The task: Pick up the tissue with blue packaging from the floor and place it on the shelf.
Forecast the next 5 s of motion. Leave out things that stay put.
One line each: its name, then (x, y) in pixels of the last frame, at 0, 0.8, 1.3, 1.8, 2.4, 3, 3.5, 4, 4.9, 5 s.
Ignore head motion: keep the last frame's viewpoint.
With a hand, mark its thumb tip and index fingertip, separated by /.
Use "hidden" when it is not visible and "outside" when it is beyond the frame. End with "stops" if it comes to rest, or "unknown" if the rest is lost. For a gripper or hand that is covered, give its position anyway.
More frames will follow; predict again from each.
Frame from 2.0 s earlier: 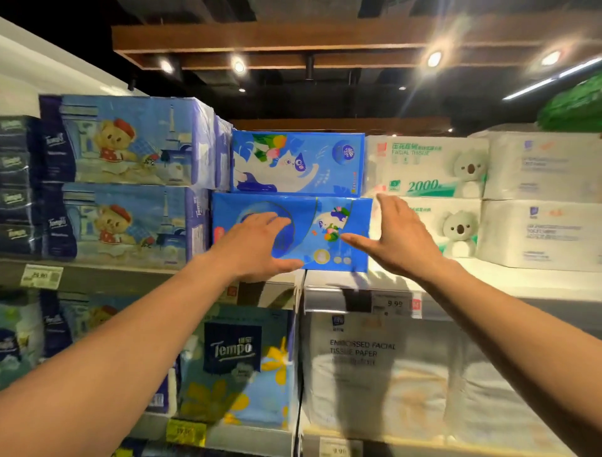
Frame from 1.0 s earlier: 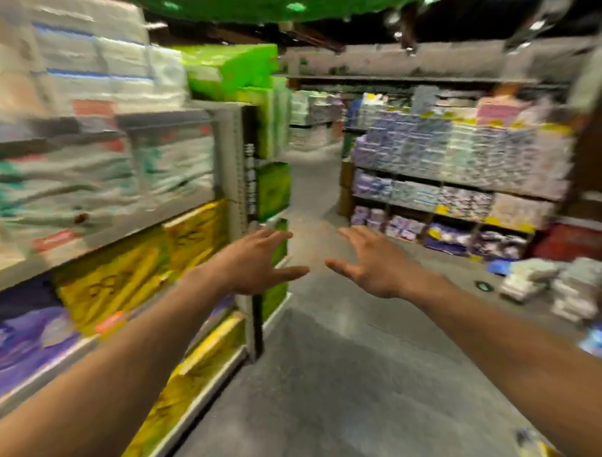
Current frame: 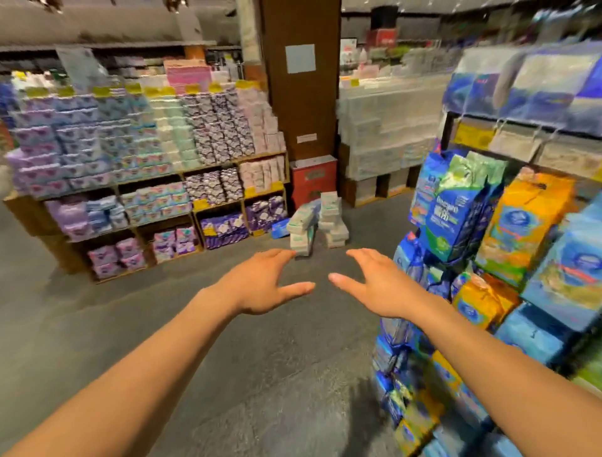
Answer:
blue Vinda tissue pack: (281, 228) (281, 228) (281, 228) (281, 228) (281, 228) (287, 227) (290, 232) (284, 225) (269, 169) (264, 165)
left hand: (314, 286)/(297, 251) (261, 167)/(255, 163) (273, 144)/(268, 147) (271, 147)/(267, 148) (278, 180)/(274, 180) (282, 217)/(276, 221) (282, 223)/(274, 227) (276, 215)/(272, 222) (259, 153)/(253, 159) (254, 148)/(250, 154)
right hand: (329, 273)/(349, 248) (272, 162)/(281, 162) (281, 147)/(287, 147) (277, 148)/(282, 149) (279, 181)/(284, 181) (289, 211)/(296, 212) (294, 217)/(303, 220) (288, 209)/(293, 210) (277, 149)/(280, 156) (272, 144)/(274, 149)

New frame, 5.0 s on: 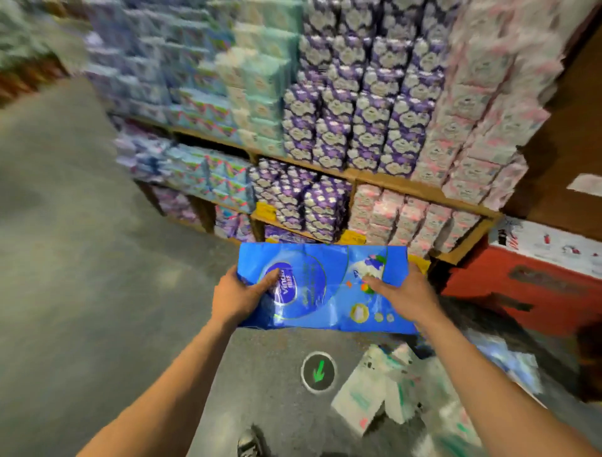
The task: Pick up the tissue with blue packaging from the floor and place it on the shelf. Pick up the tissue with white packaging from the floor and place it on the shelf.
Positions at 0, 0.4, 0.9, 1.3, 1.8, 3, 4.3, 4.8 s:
blue Vinda tissue pack: (325, 287) (51, 397) outside hidden hidden hidden hidden hidden
left hand: (276, 271)/(258, 274) outside unknown
right hand: (363, 276)/(381, 272) (87, 375)/(111, 347) outside unknown

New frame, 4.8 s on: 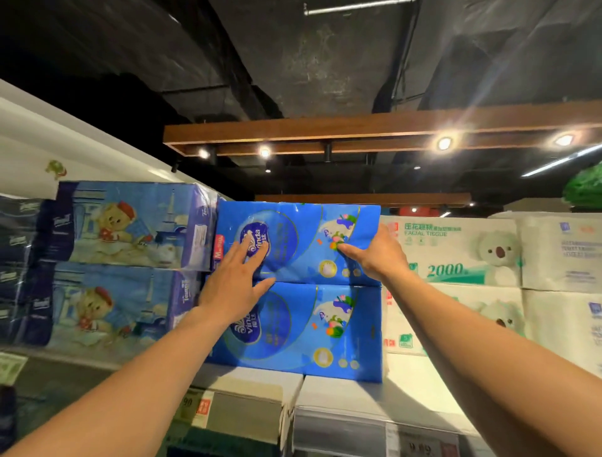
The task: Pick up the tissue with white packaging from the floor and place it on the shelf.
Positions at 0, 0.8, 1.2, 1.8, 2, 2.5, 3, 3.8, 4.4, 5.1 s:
left hand: (273, 278)/(264, 240) outside/(392, 407) unknown
right hand: (334, 245)/(366, 236) outside/(469, 425) unknown

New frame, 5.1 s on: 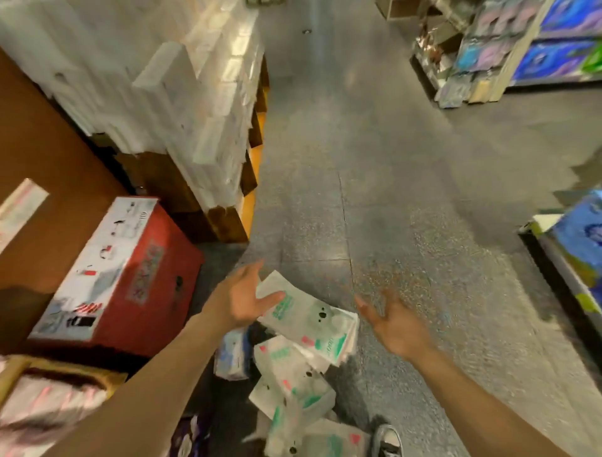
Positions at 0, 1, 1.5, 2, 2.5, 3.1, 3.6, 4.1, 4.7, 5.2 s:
white koala facial tissue pack: (307, 318) (304, 312) (377, 207) hidden hidden hidden hidden hidden hidden hidden
left hand: (284, 291)/(260, 258) (281, 285)/(274, 286) (303, 139)/(302, 131) unknown
right hand: (355, 296)/(383, 286) (331, 300)/(348, 305) (482, 190)/(493, 209) unknown

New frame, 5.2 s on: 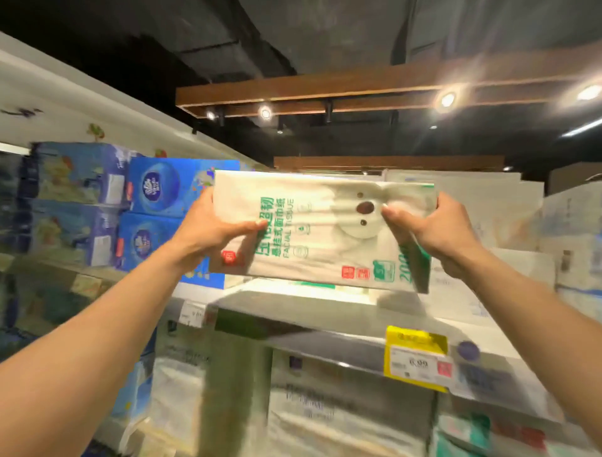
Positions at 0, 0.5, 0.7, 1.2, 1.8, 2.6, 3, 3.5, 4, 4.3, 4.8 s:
white koala facial tissue pack: (322, 230) (302, 263) (302, 262) (302, 260) (298, 265) stops
left hand: (268, 229)/(250, 203) (265, 253)/(244, 210) (270, 264)/(261, 219) (270, 266)/(274, 216) outside unknown
right hand: (380, 209)/(400, 203) (342, 263)/(371, 235) (339, 265)/(365, 235) (334, 261)/(351, 233) outside unknown

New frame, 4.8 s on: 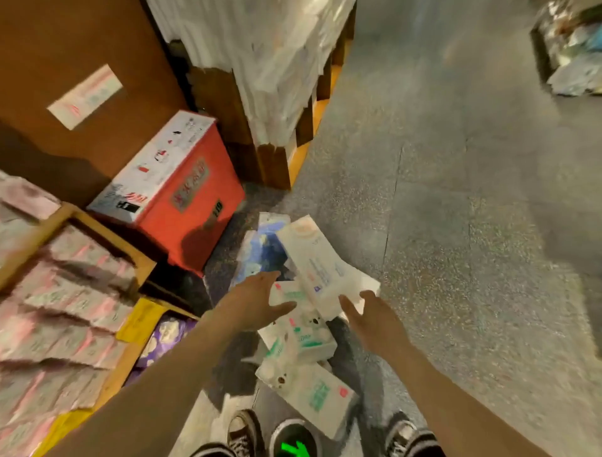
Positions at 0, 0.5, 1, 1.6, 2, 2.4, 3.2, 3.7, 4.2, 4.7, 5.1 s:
white koala facial tissue pack: (303, 322) (303, 322) (298, 325) (302, 316) (364, 241) hidden hidden hidden hidden hidden hidden
left hand: (296, 303)/(280, 273) (282, 296)/(277, 281) (294, 297)/(282, 283) (277, 279)/(260, 286) (299, 182)/(286, 196) unknown
right hand: (343, 297)/(361, 296) (319, 331)/(327, 348) (314, 331)/(324, 345) (343, 320)/(349, 321) (516, 251)/(538, 270) unknown

